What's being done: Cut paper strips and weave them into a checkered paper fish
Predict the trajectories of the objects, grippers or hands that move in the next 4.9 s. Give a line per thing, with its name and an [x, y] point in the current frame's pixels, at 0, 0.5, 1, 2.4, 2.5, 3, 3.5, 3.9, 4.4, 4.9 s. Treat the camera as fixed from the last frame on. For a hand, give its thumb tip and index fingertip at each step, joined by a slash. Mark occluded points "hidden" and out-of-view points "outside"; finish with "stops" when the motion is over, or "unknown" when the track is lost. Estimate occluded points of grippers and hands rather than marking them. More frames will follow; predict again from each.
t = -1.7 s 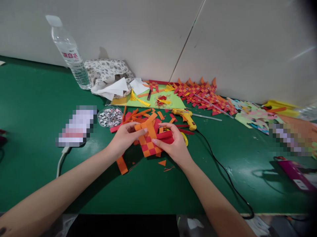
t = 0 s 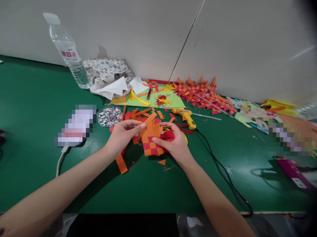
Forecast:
red and orange woven paper piece: [153, 140] [154, 140] [151, 141] [149, 144] [149, 144] [148, 146] [149, 145] [151, 143] stops
left hand: [147, 125]/[144, 126] [150, 132]/[143, 133] [154, 137]/[153, 136] [154, 137]/[151, 135] [153, 137]/[151, 135] [152, 133]/[149, 135] [151, 130]/[145, 132] [151, 131]/[146, 127] [153, 138]/[146, 127] [152, 136]/[147, 126]

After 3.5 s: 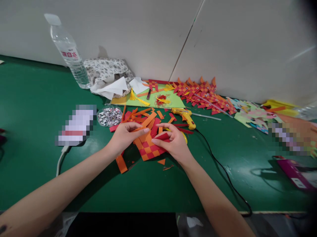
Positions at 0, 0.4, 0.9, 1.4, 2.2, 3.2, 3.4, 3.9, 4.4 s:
red and orange woven paper piece: [149, 144] [150, 143] [151, 141] [151, 140] [153, 141] [155, 142] [154, 142] [154, 146] [155, 143]
left hand: [150, 130]/[145, 132] [150, 131]/[145, 126] [152, 138]/[146, 127] [152, 135]/[147, 126] [153, 143]/[146, 138] [154, 142]/[144, 138] [154, 141]/[146, 138] [153, 137]/[145, 134] [154, 143]/[146, 139]

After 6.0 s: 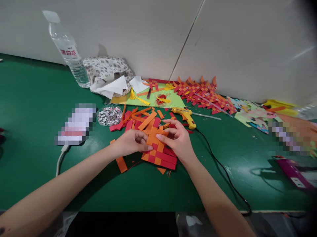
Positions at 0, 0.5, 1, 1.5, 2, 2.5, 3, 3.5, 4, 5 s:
red and orange woven paper piece: [158, 149] [156, 146] [151, 143] [149, 143] [149, 143] [148, 141] [148, 138] [147, 133] [149, 132] [143, 124]
left hand: [154, 152]/[146, 147] [154, 144]/[141, 146] [155, 143]/[151, 143] [154, 138]/[155, 134] [154, 138]/[153, 135] [152, 137]/[151, 133] [150, 133]/[149, 130] [149, 128]/[146, 126] [153, 134]/[150, 128] [145, 124]/[142, 123]
right hand: [156, 136]/[163, 123] [157, 137]/[163, 123] [154, 138]/[161, 124] [156, 138]/[160, 124] [155, 138]/[160, 125] [154, 140]/[160, 125] [157, 138]/[162, 123] [158, 133]/[163, 122] [156, 135]/[165, 121] [142, 143]/[156, 127]

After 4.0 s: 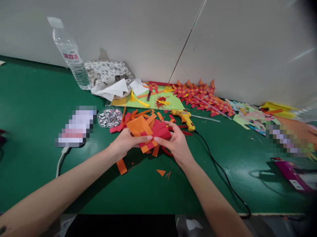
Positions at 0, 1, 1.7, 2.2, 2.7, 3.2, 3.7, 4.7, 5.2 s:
red and orange woven paper piece: [148, 134] [142, 127] [143, 126] [145, 130] [148, 142] [148, 142] [151, 138] [173, 128] [162, 147]
small orange triangular paper scrap: [161, 172] [161, 172] [161, 172] [161, 172] [161, 172] [161, 172] [161, 172] [163, 176] [145, 153]
left hand: [153, 136]/[150, 130] [145, 127]/[142, 125] [145, 127]/[142, 126] [150, 131]/[145, 129] [151, 137]/[150, 138] [151, 138]/[148, 141] [153, 141]/[153, 137] [161, 176]/[165, 167] [137, 154]/[143, 148]
right hand: [156, 137]/[164, 123] [141, 145]/[156, 129] [143, 144]/[155, 129] [153, 136]/[164, 123] [155, 137]/[161, 124] [152, 142]/[157, 126] [154, 139]/[161, 125] [180, 129]/[189, 120] [168, 149]/[175, 137]

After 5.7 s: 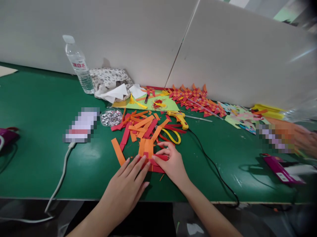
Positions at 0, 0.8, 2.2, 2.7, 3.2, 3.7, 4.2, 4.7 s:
right hand: [155, 156]/[159, 147] [145, 145]/[146, 144] [156, 166]/[153, 154] [155, 158]/[155, 148] [157, 158]/[155, 148] [152, 146]/[150, 137] [158, 153]/[156, 140] [154, 150]/[155, 137]

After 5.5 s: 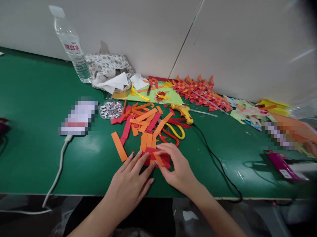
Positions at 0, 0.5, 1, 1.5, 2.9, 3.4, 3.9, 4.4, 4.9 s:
yellow hot glue gun: [184, 111] [184, 111] [184, 111] [184, 111] [172, 131] [173, 131] [174, 132] [174, 132] [171, 133]
right hand: [160, 160]/[157, 147] [156, 156]/[159, 138] [154, 152]/[153, 135] [159, 163]/[154, 152] [178, 138]/[182, 129] [179, 137]/[181, 131] [181, 138]/[181, 133] [183, 138]/[179, 134] [177, 139]/[179, 128]

